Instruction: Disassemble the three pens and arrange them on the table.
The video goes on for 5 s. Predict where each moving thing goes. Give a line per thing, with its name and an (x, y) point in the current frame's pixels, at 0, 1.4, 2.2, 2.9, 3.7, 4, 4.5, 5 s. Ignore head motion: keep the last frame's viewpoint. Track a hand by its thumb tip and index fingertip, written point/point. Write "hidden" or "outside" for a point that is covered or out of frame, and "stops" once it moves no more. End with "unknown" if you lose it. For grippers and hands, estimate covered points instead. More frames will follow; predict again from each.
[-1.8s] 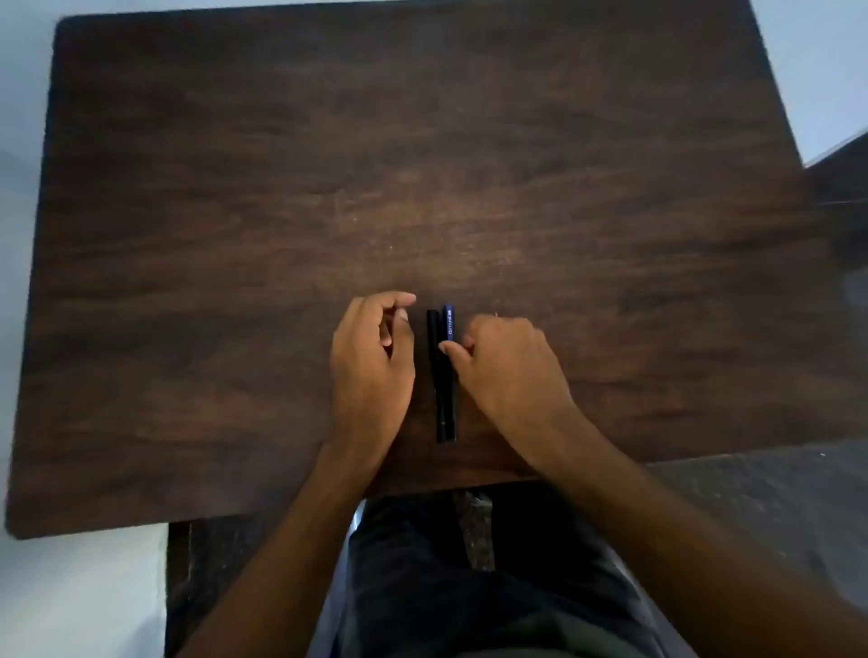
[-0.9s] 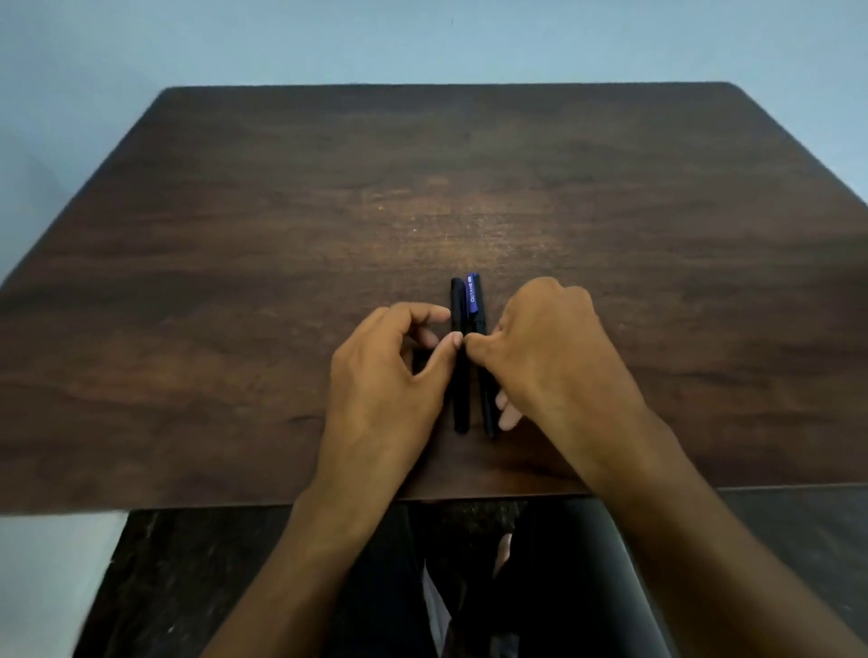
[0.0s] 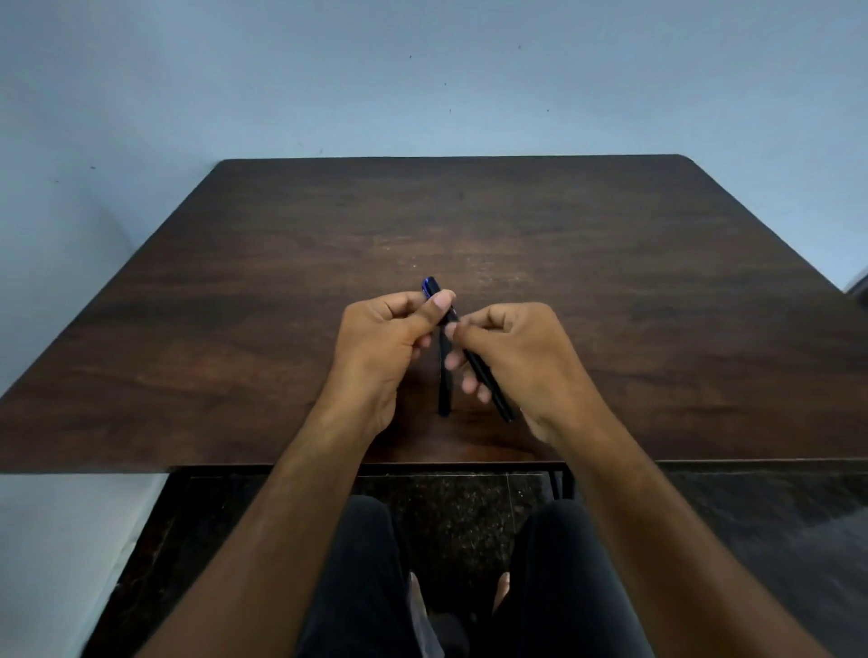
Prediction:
black pen barrel: (479, 366) (487, 384) (477, 398) (455, 370) (466, 395) stops
black pen cap with blue clip: (434, 292) (399, 291) (388, 310) (375, 333) stops
black and blue pen grip tip: hidden (447, 327) (433, 332) (418, 322) (416, 321) (407, 331) (405, 328) (417, 321)
left hand: (445, 298)/(451, 307) (403, 284)/(388, 279) (392, 295)/(378, 293) (420, 315)/(434, 311) (424, 329)/(428, 304) (434, 314)/(422, 325) (423, 319)/(413, 324) (411, 324)/(417, 307)
right hand: (453, 327)/(449, 338) (463, 346)/(450, 369) (444, 362)/(447, 355) (444, 353)/(428, 359) (444, 352)/(430, 343) (438, 360)/(427, 344) (435, 359)/(427, 337) (439, 359)/(435, 327)

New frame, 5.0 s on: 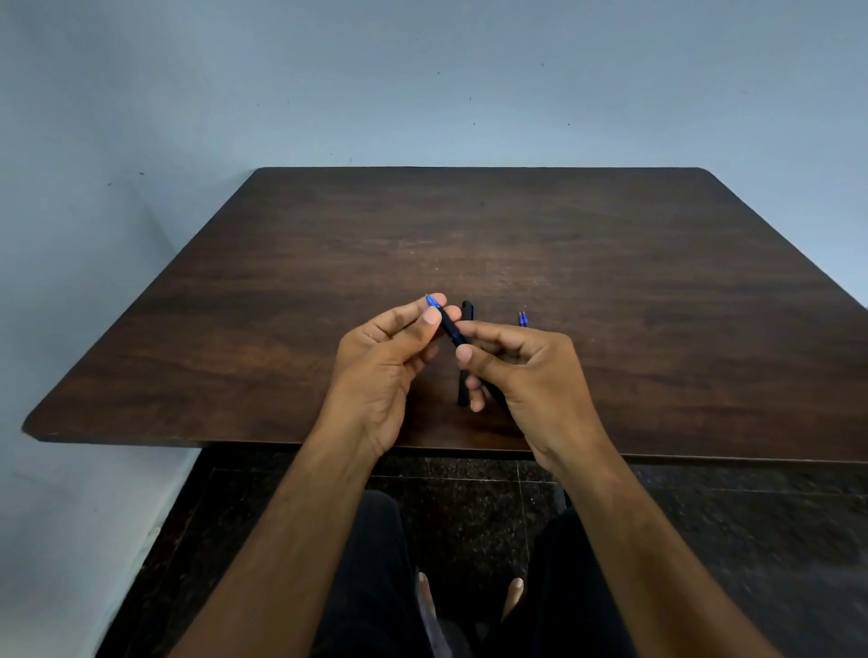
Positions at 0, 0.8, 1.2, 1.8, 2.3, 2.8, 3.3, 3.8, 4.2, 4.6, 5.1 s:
black pen barrel: (490, 387) (491, 391) (491, 395) (481, 402) (484, 404) (483, 404) (479, 403) (475, 402) (451, 403) (436, 402) (431, 404)
black and blue pen grip tip: (442, 315) (426, 313) (394, 288) (407, 354) (414, 357) (409, 363) (402, 370) stops
blue ink cartridge: hidden (449, 340) (439, 334) (449, 333) (451, 334) (448, 337) (438, 326) (399, 312) (348, 333) (353, 313) (352, 315)
left hand: (436, 319)/(442, 304) (431, 302)/(431, 308) (394, 276)/(403, 281) (429, 358)/(393, 332) (437, 357)/(387, 326) (444, 329)/(450, 330) (434, 314)/(434, 322) (378, 282)/(383, 292) (347, 281)/(348, 292) (363, 311)/(354, 323) (367, 315)/(352, 319)
right hand: (461, 352)/(458, 322) (459, 358)/(454, 330) (460, 361)/(454, 343) (460, 362)/(460, 347) (460, 365)/(460, 349) (459, 363)/(458, 348) (452, 365)/(452, 346) (444, 366)/(442, 353) (423, 363)/(423, 356) (417, 361)/(421, 354) (414, 364)/(416, 356)

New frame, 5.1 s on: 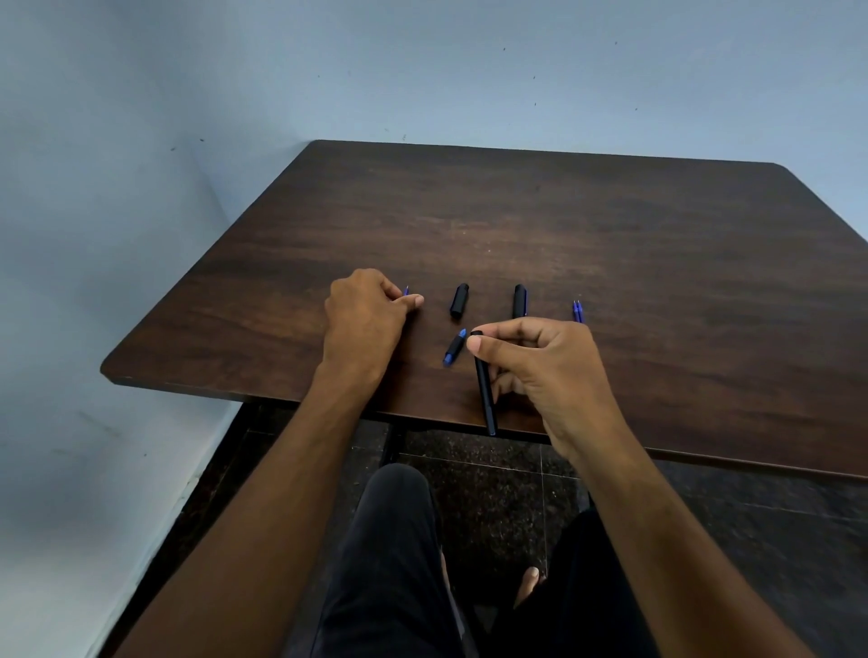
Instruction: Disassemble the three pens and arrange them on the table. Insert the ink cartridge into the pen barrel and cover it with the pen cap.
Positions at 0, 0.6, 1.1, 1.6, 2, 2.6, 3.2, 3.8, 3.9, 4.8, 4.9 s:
black pen barrel: (484, 384) (506, 374) (550, 339) (524, 331) (523, 335) (522, 337) (524, 340) (522, 339) stops
blue ink cartridge: (407, 290) (404, 310) (402, 329) stops
blue ink cartridge: (580, 311) (580, 311) (580, 311) (580, 311) (593, 352) (607, 340) (626, 276) (600, 288) (591, 293) (566, 299) (565, 301)
left hand: (420, 293)/(404, 295) (467, 289)/(466, 304) (562, 345)/(555, 320) (537, 330)/(535, 307) (534, 335)/(535, 312) (535, 339)/(534, 314) (535, 343)/(535, 316) (532, 340)/(532, 315) (532, 339)/(531, 315) stops
right hand: (470, 343)/(473, 335) (500, 332)/(504, 326) (563, 316)/(566, 318) (589, 320)/(599, 341) (586, 327)/(610, 341) (585, 318)/(611, 338) (639, 262)/(642, 272) (599, 284)/(600, 298) (589, 292)/(588, 304) (582, 281)/(578, 292) (581, 284)/(580, 294)

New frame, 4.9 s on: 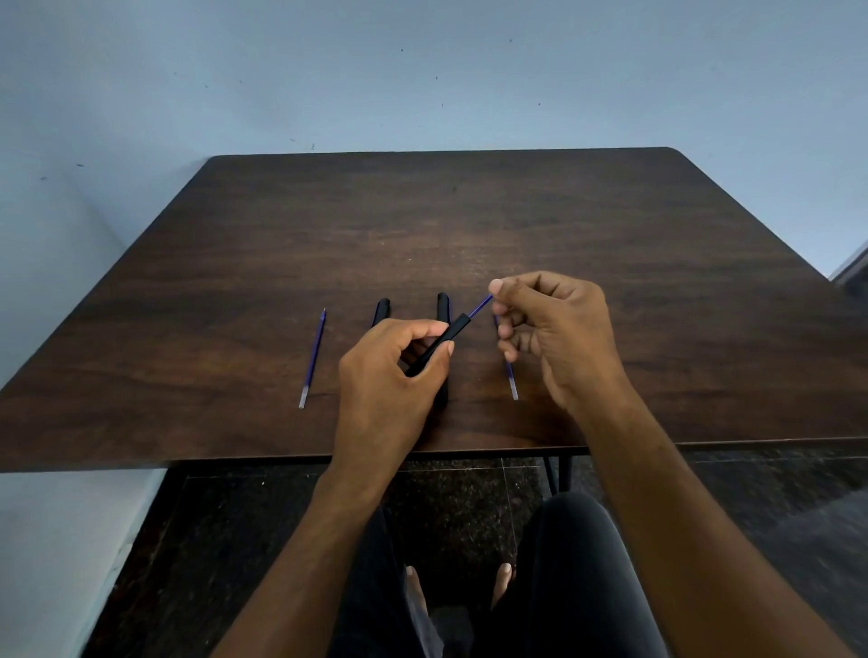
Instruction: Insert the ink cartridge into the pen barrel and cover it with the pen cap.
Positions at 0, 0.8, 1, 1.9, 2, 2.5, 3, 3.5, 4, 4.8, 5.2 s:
black pen barrel: (435, 349) (340, 340) (322, 340) (325, 345) (331, 345) (350, 347) (362, 344) (374, 345) (376, 347) (373, 347) (370, 343)
black and blue pen grip tip: hidden (379, 370) (379, 370) (435, 306) (447, 294) (449, 300) (451, 309) (438, 316) (443, 318) (435, 318) (432, 313)
blue ink cartridge: (480, 307) (377, 285) (355, 286) (377, 304) (383, 307) (406, 317) (409, 324) hidden hidden hidden hidden
left hand: (448, 345)/(444, 321) (351, 336)/(343, 314) (334, 337)/(323, 316) (338, 345)/(334, 320) (342, 346)/(338, 322) (363, 351)/(360, 320) (369, 351)/(370, 320) (383, 353)/(383, 321) (387, 352)/(384, 322) (382, 353)/(379, 324) (379, 349)/(376, 320)
right hand: (495, 286)/(495, 297) (431, 309)/(433, 315) (400, 331)/(392, 330) (417, 314)/(421, 305) (429, 305)/(433, 295) (439, 312)/(448, 302) (434, 325)/(432, 309) (422, 335)/(418, 320) (415, 314)/(432, 338) (418, 308)/(430, 326) (418, 310)/(420, 304)

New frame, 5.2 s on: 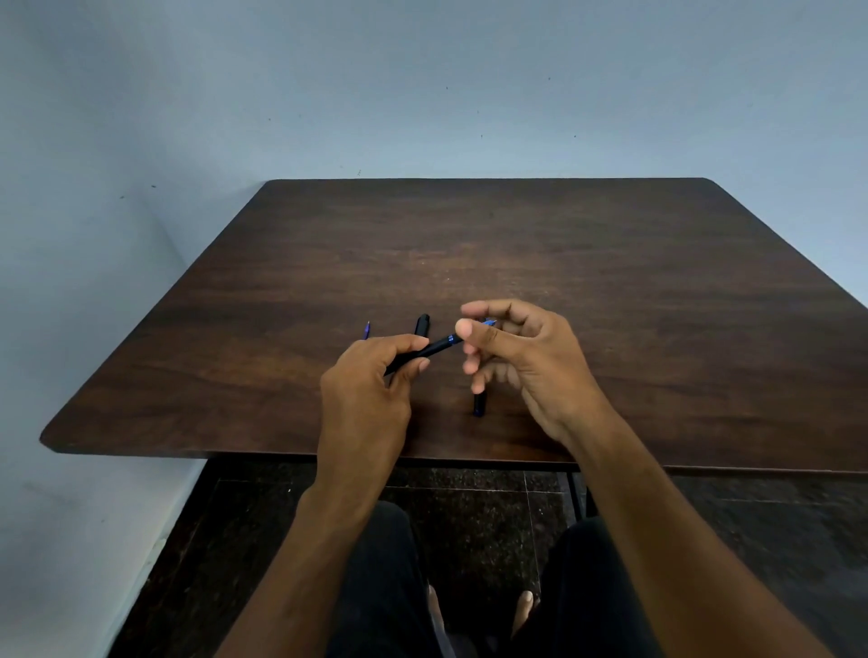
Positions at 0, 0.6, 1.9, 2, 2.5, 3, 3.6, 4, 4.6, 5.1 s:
black pen barrel: (414, 355) (428, 356) (424, 359) (418, 359) (420, 360) (422, 366) (367, 353) (353, 358) (367, 361) (385, 364)
black pen cap with blue clip: (422, 326) (422, 326) (422, 326) (422, 326) (422, 326) (422, 326) (422, 326) (413, 326) (439, 305) (450, 299)
black and blue pen grip tip: (475, 330) (488, 330) (478, 329) (473, 329) (472, 324) (467, 323) (402, 313) (385, 317) (400, 320) (424, 327)
left hand: (421, 361)/(421, 334) (437, 362)/(437, 334) (431, 364)/(430, 339) (428, 365)/(427, 337) (429, 366)/(428, 334) (433, 370)/(430, 339) (373, 360)/(370, 331) (361, 363)/(354, 334) (373, 369)/(370, 340) (391, 371)/(392, 343)
right hand: (462, 326)/(461, 321) (468, 310)/(495, 344) (467, 328)/(468, 339) (469, 332)/(464, 326) (467, 337)/(459, 324) (455, 331)/(456, 327) (417, 325)/(424, 328) (406, 326)/(429, 324) (439, 297)/(442, 300) (449, 293)/(447, 302)

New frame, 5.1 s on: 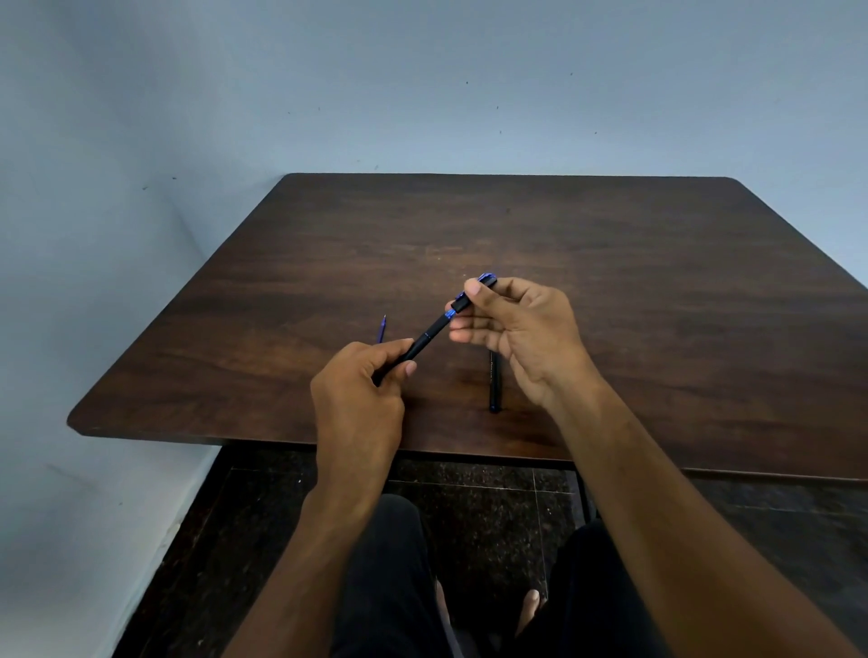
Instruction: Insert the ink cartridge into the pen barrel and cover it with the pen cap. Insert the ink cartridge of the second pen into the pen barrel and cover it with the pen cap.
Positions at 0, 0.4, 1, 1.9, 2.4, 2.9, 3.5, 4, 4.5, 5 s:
black pen barrel: (403, 357) (413, 356) (417, 358) (426, 350) (460, 378) (512, 367) (682, 387) (681, 392) (680, 397) (679, 402)
black pen cap with blue clip: (472, 293) (464, 313) (457, 316) (447, 303) (436, 311) (489, 296) (659, 329) (658, 337) (654, 340) (651, 343)
left hand: (408, 365)/(409, 336) (419, 358)/(421, 334) (417, 363)/(419, 339) (429, 348)/(432, 335) (423, 334)/(430, 325) (472, 321)/(478, 302) (647, 333)/(648, 329) (648, 342)/(655, 337) (588, 326)/(597, 317) (467, 334)/(464, 324)
right hand: (468, 287)/(465, 297) (453, 311)/(455, 323) (441, 315)/(441, 329) (432, 330)/(441, 322) (440, 331)/(440, 326) (487, 317)/(492, 310) (647, 344)/(651, 352) (653, 356)/(659, 366) (623, 332)/(624, 341) (473, 332)/(497, 335)

